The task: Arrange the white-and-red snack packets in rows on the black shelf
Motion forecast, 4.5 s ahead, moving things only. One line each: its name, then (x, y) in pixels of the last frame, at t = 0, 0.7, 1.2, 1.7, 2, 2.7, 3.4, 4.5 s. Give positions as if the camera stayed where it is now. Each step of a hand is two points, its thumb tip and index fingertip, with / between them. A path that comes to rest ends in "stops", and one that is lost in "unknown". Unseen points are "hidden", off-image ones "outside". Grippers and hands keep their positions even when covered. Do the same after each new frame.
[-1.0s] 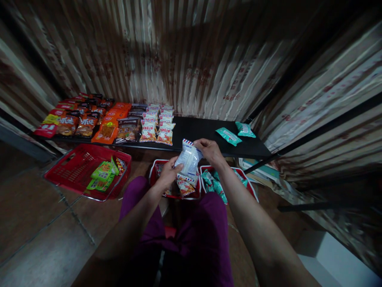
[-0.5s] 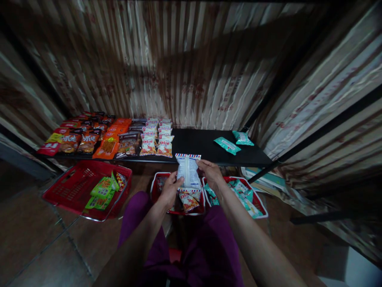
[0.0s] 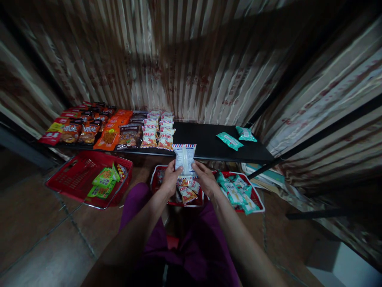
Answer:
white-and-red snack packet: (185, 160) (185, 159) (186, 160) (183, 161) (183, 160) (196, 163) (197, 134) (185, 117)
left hand: (185, 166)/(181, 159) (186, 157)/(183, 157) (184, 159)/(183, 159) (183, 156)/(181, 158) (185, 157)/(181, 156) (186, 162)/(186, 158) (191, 141)/(188, 137) (183, 123)/(181, 118)
right hand: (192, 163)/(191, 161) (190, 165)/(189, 160) (192, 163)/(190, 162) (194, 170)/(193, 160) (189, 171)/(189, 158) (198, 168)/(197, 162) (198, 142)/(200, 140) (186, 122)/(187, 120)

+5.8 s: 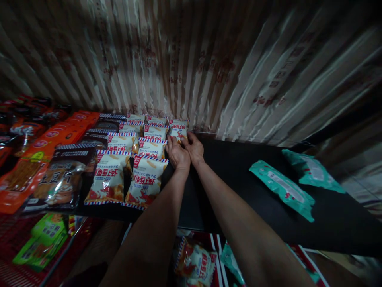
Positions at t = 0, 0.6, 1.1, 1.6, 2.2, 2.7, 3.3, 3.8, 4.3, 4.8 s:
white-and-red snack packet: (178, 131) (176, 130) (177, 131) (170, 144) stops
white-and-red snack packet: (195, 263) (195, 263) (195, 263) (195, 263) (180, 274) (193, 256) outside (207, 282) (198, 278) (192, 259)
left hand: (177, 146)/(175, 137) (177, 143)/(174, 138) (181, 147)/(182, 137) (198, 242)/(215, 239) outside outside unknown
right hand: (181, 139)/(184, 132) (178, 140)/(177, 130) (197, 143)/(194, 138) (216, 231)/(210, 207) (192, 281)/(186, 265) outside unknown

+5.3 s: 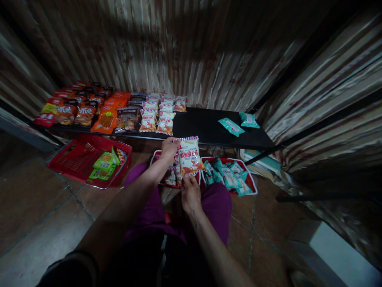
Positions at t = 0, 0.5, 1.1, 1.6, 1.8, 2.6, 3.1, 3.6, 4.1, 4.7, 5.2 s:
white-and-red snack packet: (190, 156) (186, 157) (189, 159) (187, 159) (186, 159) (175, 151) (175, 154) (175, 155) (177, 154) (181, 154) (183, 150)
left hand: (180, 140)/(179, 142) (182, 140)/(181, 142) (186, 151)/(184, 149) (186, 161)/(182, 155) (185, 161)/(181, 155) (174, 149)/(171, 147) (172, 145)/(171, 148) (170, 143)/(170, 147) (172, 141)/(172, 145) (172, 146)/(171, 142) (185, 155)/(182, 144)
right hand: (185, 174)/(186, 176) (201, 168)/(199, 167) (198, 151)/(199, 152) unknown

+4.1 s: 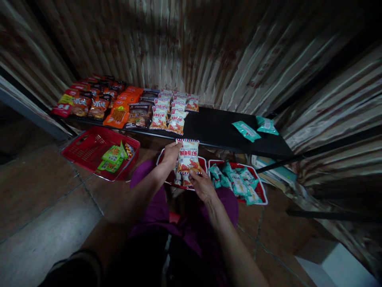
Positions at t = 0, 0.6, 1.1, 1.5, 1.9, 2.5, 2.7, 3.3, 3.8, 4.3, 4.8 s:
white-and-red snack packet: (189, 155) (193, 156) (195, 151) (189, 152) (193, 161) (194, 161) (194, 160) (191, 155) (190, 155) (188, 151) (193, 151)
left hand: (184, 142)/(184, 145) (184, 147)/(183, 142) (198, 157)/(194, 146) (193, 158)/(189, 149) (194, 168)/(193, 154) (190, 167)/(191, 159) (189, 163)/(191, 160) (186, 161)/(185, 154) (187, 161)/(186, 154) (188, 161)/(187, 151) (188, 158)/(194, 155)
right hand: (189, 170)/(193, 165) (193, 168)/(196, 162) (196, 173)/(193, 159) (198, 170)/(193, 159) (197, 146)/(195, 147) (197, 143)/(196, 146) (197, 142)/(196, 145) (197, 153)/(204, 146) (200, 157)/(198, 148) (192, 163)/(193, 150) (194, 161)/(191, 154)

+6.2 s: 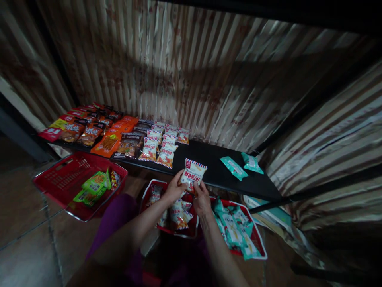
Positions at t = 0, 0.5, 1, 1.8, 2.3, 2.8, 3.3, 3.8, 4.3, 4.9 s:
white-and-red snack packet: (193, 175) (193, 154) (191, 143) (186, 139) stops
left hand: (189, 185)/(186, 171) (189, 152)/(188, 150) (186, 142)/(185, 139) (185, 144)/(183, 139) (185, 144)/(182, 139) (185, 144)/(182, 139) (185, 146)/(185, 139) (184, 147)/(185, 139) (184, 146)/(185, 139) (188, 147)/(188, 141)
right hand: (194, 182)/(195, 177) (195, 158)/(195, 155) (192, 147)/(192, 145) (188, 142)/(191, 140) (187, 142)/(189, 139) (187, 142)/(189, 139) (189, 136)/(187, 132) (191, 136)/(191, 133) (190, 138)/(192, 137) (195, 145)/(195, 143)

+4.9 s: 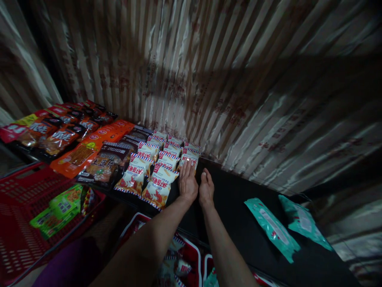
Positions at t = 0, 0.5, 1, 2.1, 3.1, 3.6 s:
left hand: (193, 175)/(195, 164) (175, 175)/(169, 160) (167, 157)/(165, 154) (136, 161)/(138, 152) unknown
right hand: (204, 172)/(205, 168) (183, 176)/(177, 173) (181, 171)/(174, 167) (137, 163)/(144, 156) (140, 160)/(144, 157) (140, 160)/(146, 157)

